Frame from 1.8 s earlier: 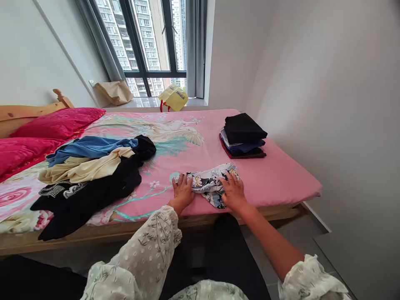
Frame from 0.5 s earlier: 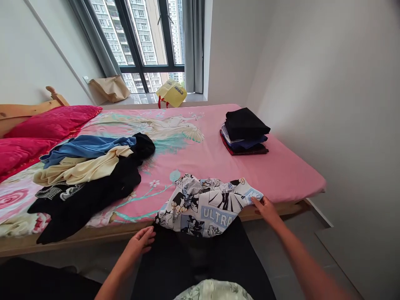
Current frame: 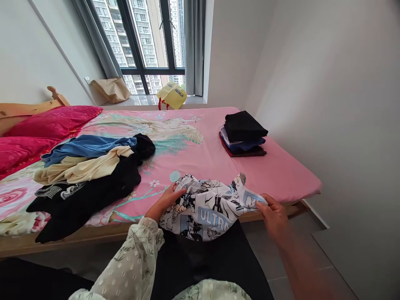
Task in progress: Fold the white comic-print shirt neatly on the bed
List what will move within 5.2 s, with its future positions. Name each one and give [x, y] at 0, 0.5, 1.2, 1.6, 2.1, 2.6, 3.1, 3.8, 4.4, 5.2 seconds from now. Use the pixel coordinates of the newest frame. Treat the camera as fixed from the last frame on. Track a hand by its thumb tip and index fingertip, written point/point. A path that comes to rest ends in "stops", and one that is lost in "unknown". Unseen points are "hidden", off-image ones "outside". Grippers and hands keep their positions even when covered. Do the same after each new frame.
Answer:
white comic-print shirt: [205, 207] [209, 206] [199, 177] [199, 175] [197, 196] [202, 187] [199, 189] [201, 188] [200, 189] [208, 187]
right hand: [259, 203]/[258, 207] [310, 168]/[304, 171] [253, 194]/[253, 192] [251, 185]/[251, 184] [278, 190]/[278, 190] [268, 165]/[269, 163] [216, 205]/[209, 205] [247, 202]/[242, 196] [245, 202]/[241, 201] [281, 174]/[278, 169]

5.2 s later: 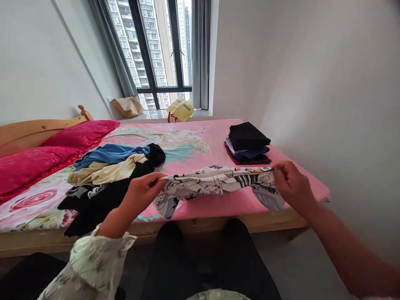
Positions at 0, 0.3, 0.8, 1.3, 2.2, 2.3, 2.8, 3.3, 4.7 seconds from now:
white comic-print shirt: [216, 182] [217, 215] [219, 229] [222, 237] [223, 236] [223, 237] [219, 233] [220, 225] [208, 191]
left hand: [169, 182]/[169, 182] [187, 239]/[189, 238] [198, 289]/[200, 280] [195, 294]/[203, 285] outside/[197, 291] outside/[195, 294] outside/[187, 294] [177, 275]/[181, 270] [126, 146]/[124, 145]
right hand: [277, 170]/[276, 166] [277, 231]/[277, 231] [217, 288]/[206, 277] outside/[217, 297] outside outside outside/[277, 294] [296, 260]/[291, 255] [303, 136]/[297, 138]

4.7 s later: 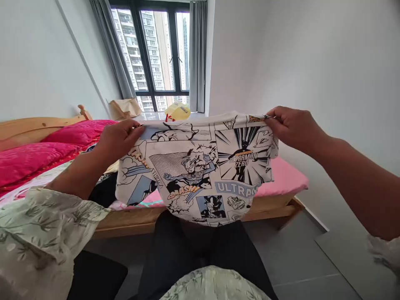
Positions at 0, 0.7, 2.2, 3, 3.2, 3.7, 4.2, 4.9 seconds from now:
white comic-print shirt: [203, 168] [173, 173] [198, 180] [200, 184] [201, 184] [200, 184] [200, 184] [202, 179]
left hand: [142, 130]/[138, 132] [175, 115]/[173, 113] [163, 209]/[161, 208] [164, 215]/[163, 214] [164, 214]/[160, 209] [168, 214]/[162, 212] [163, 216]/[161, 217] [178, 194]/[175, 195]
right hand: [267, 122]/[265, 125] [210, 165]/[208, 170] [239, 202]/[241, 204] [242, 211]/[243, 211] [244, 213]/[244, 215] [242, 208]/[244, 211] [244, 212]/[247, 219] [241, 175]/[241, 178]

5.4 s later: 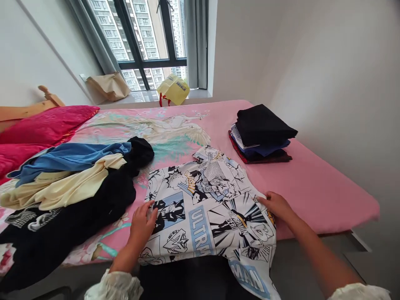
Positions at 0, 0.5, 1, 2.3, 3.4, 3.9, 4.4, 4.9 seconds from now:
white comic-print shirt: [205, 210] [194, 207] [190, 204] [189, 195] [192, 205] [193, 210] [196, 210] [200, 205]
left hand: [157, 209]/[156, 203] [154, 171]/[155, 170] [155, 165]/[155, 167] [154, 169]/[153, 166] [164, 175]/[164, 167] [153, 181]/[148, 185] [155, 180]/[148, 173] [164, 218]/[159, 203]
right hand: [257, 198]/[262, 202] [230, 180]/[231, 179] [222, 178]/[222, 175] [207, 143]/[209, 142] [232, 179]/[237, 169] [228, 191]/[230, 180] stops

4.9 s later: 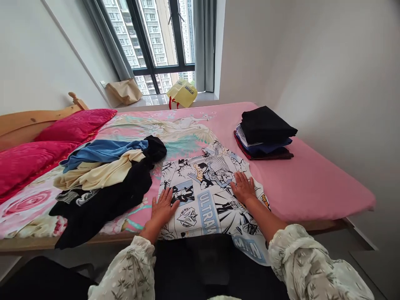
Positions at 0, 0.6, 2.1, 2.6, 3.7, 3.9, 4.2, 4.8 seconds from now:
white comic-print shirt: [208, 193] [205, 197] [211, 200] [211, 200] [203, 179] [203, 180] [205, 182] [207, 184]
left hand: [178, 201]/[173, 191] [165, 211]/[157, 202] [166, 243]/[166, 241] [164, 253]/[164, 240] [165, 203]/[160, 199] [166, 204]/[162, 200] [164, 207]/[162, 202] [165, 212]/[161, 208]
right hand: [232, 182]/[235, 173] [232, 197]/[236, 185] [266, 245]/[261, 240] [264, 254]/[262, 257] [258, 185]/[261, 189] [255, 189]/[259, 192] [258, 192]/[260, 196] [258, 198]/[260, 201]

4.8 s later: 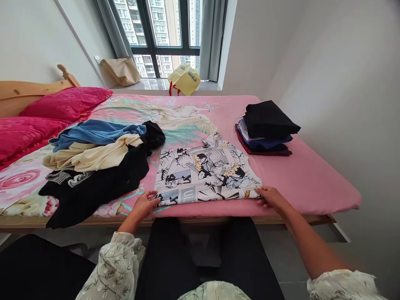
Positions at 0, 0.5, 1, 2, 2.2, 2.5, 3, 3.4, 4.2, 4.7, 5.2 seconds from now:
white comic-print shirt: [205, 173] [205, 172] [205, 174] [196, 182] [197, 183] [204, 177] [203, 181] [204, 180] [200, 179] [200, 180] [200, 177]
left hand: [161, 198]/[157, 194] [183, 197]/[188, 191] [182, 198]/[177, 184] [166, 154]/[167, 150] [166, 153]/[167, 150] [162, 153]/[163, 153] [160, 177]/[165, 176] [159, 181]/[163, 179] [162, 188]/[164, 181] [159, 190]/[163, 190] [164, 191]/[171, 188]
right hand: [254, 190]/[255, 193] [227, 187]/[224, 183] [220, 188]/[219, 178] [211, 144]/[212, 132] [211, 141]/[213, 136] [221, 141]/[220, 138] [236, 168]/[230, 165] [240, 169]/[234, 166] [233, 178]/[225, 173] [220, 183]/[217, 180] [208, 183]/[203, 179]

